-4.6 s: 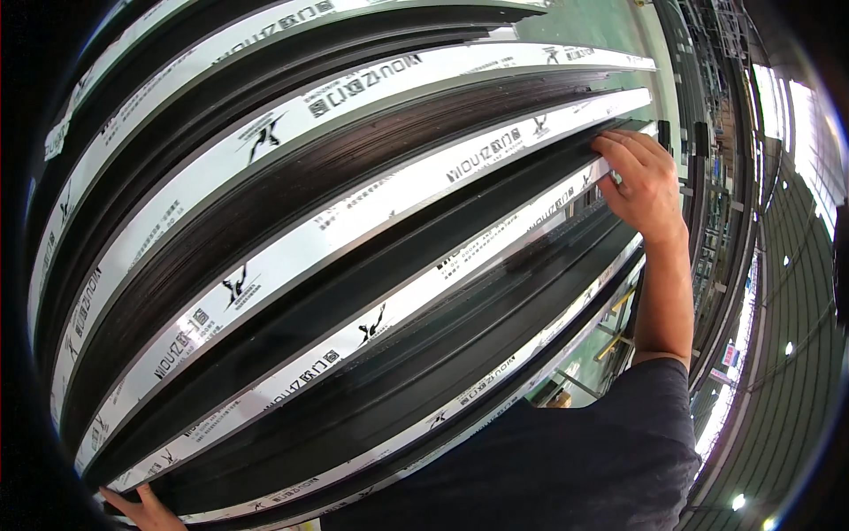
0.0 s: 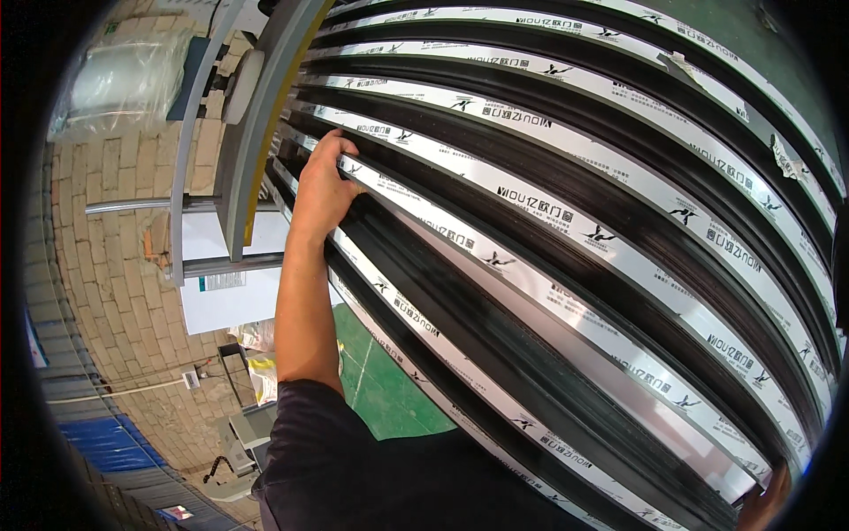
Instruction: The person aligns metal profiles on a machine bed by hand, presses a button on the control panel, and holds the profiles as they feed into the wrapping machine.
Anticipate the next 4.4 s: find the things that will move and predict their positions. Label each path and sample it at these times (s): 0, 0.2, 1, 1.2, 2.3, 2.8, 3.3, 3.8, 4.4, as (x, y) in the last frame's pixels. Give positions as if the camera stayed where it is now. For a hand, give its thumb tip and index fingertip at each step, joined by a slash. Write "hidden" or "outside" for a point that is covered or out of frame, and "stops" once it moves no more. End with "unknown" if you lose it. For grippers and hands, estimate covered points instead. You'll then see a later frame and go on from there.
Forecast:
black metal profile with white film: (511, 272) (513, 269) (551, 254) stops
shorter black metal profile with white film: (471, 376) (471, 376) (517, 383) (512, 381) (515, 359) (494, 306) (495, 298) (507, 302) (563, 316)
black metal profile with white film: (448, 409) (448, 409) (448, 409) (448, 409) (448, 409) (448, 409) (448, 409) (448, 409) (503, 375)
left hand: (365, 182)/(350, 152) (357, 178)/(342, 150) (389, 298)/(370, 219) (396, 315)/(382, 238) (394, 283)/(382, 233) (373, 241)/(359, 192) (351, 217)/(310, 192) (329, 201)/(312, 173) (383, 304)/(397, 281)

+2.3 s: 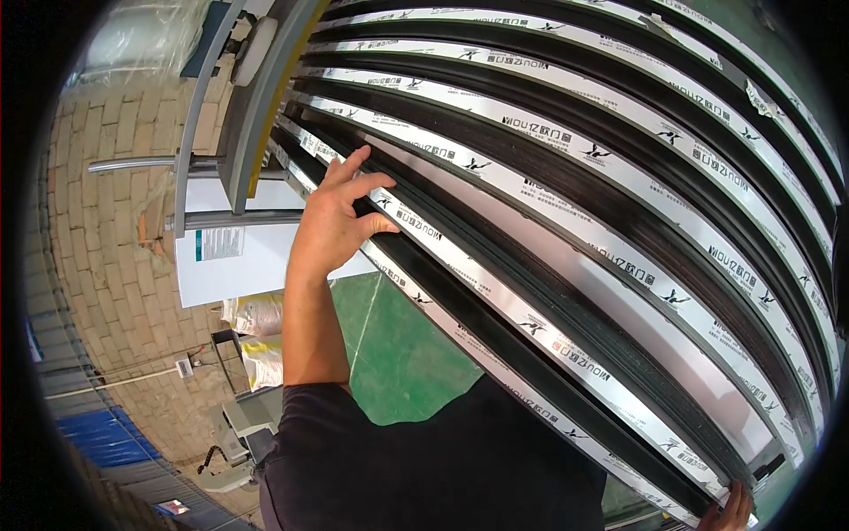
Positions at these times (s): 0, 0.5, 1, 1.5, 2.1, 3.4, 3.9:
shorter black metal profile with white film: (517, 312) (491, 254) (490, 240) (503, 241) (735, 459) stops
black metal profile with white film: (484, 356) (484, 356) (484, 356) (484, 356) (507, 327) (556, 358) (604, 399)
left hand: (398, 229)/(388, 180) (378, 191)/(366, 145) (356, 172)/(316, 149) (335, 156)/(319, 131) (386, 252)/(399, 233) (386, 231)/(422, 189) (361, 210)/(375, 156)
right hand: (721, 505)/(738, 479) (739, 466)/(754, 441) (732, 446)/(751, 421) (722, 434)/(741, 408) (660, 514)/(702, 479) (717, 493)/(738, 474) unknown

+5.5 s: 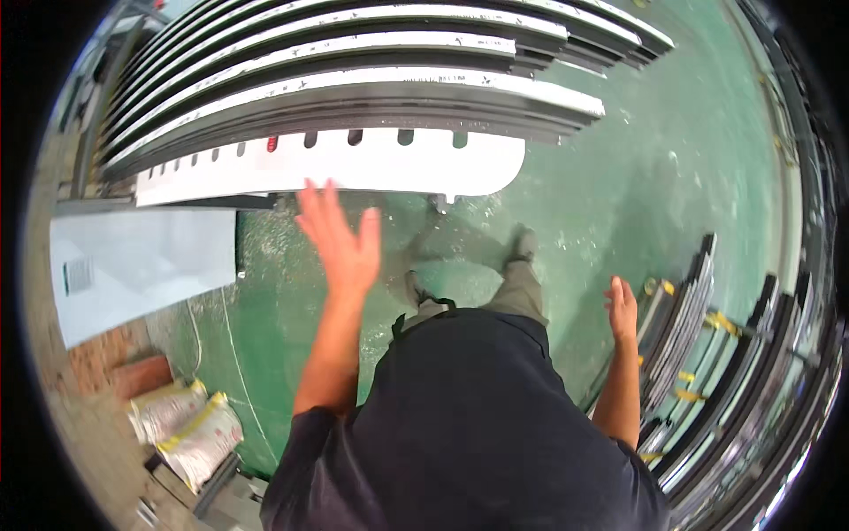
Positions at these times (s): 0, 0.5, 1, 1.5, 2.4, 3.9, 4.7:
left hand: (356, 214)/(311, 188) (353, 165)/(308, 166) (332, 188)/(303, 183) (318, 217)/(294, 208) (557, 208)/(551, 209) (602, 198)/(603, 206) outside
right hand: (616, 283)/(613, 281) (667, 265)/(657, 275) (656, 238)/(653, 241) (676, 148)/(673, 151) (668, 86)/(667, 91) (654, 106)/(653, 110) (613, 26)/(615, 33)

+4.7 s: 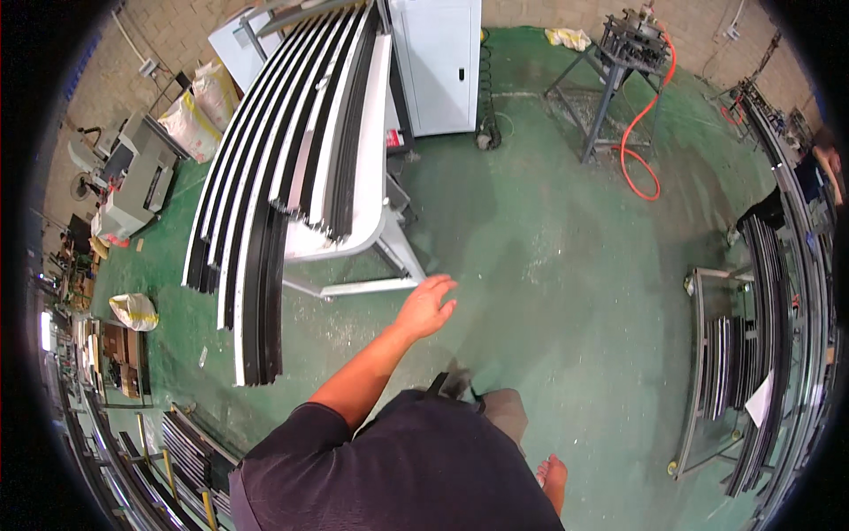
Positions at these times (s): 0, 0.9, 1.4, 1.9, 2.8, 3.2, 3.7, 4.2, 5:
left hand: (451, 304)/(450, 284) (401, 216)/(374, 193) (401, 167)/(375, 152) (388, 168)/(369, 172) (397, 169)/(376, 171) (394, 162)/(374, 166) (395, 161)/(374, 167) (395, 154)/(372, 157) (393, 149)/(378, 160)
right hand: (552, 454)/(546, 458) (633, 261)/(631, 267) (553, 123)/(555, 122) (454, 7)/outside (449, 8)/outside (449, 5)/outside (449, 5)/outside (449, 4)/outside (450, 2)/outside

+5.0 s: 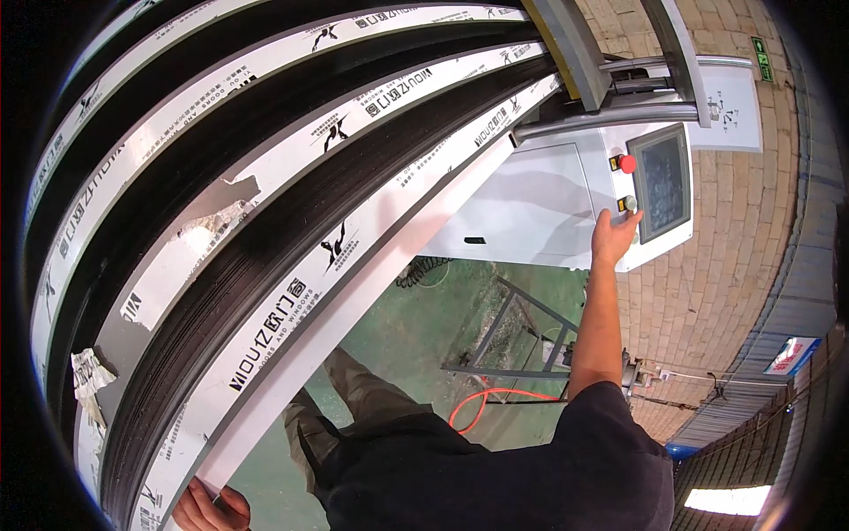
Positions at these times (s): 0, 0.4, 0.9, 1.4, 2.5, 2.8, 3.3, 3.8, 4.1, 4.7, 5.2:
left hand: (221, 491)/(188, 481) (209, 487)/(177, 471) (204, 472)/(171, 456) (202, 467)/(171, 455) (210, 461)/(185, 459) (210, 456)/(183, 454) (227, 439)/(186, 430) (212, 452)/(198, 455) (156, 501)/(160, 510) (150, 506)/(151, 515) (151, 512)/(150, 516)
right hand: (607, 211)/(641, 212) (600, 217)/(635, 212) (596, 253)/(632, 258) (592, 245)/(624, 233) (551, 210)/(568, 202) (409, 150)/(413, 149) (424, 124)/(426, 117) (427, 132)/(435, 116) (412, 135)/(428, 122) (418, 121)/(425, 107) (419, 134)/(438, 124)

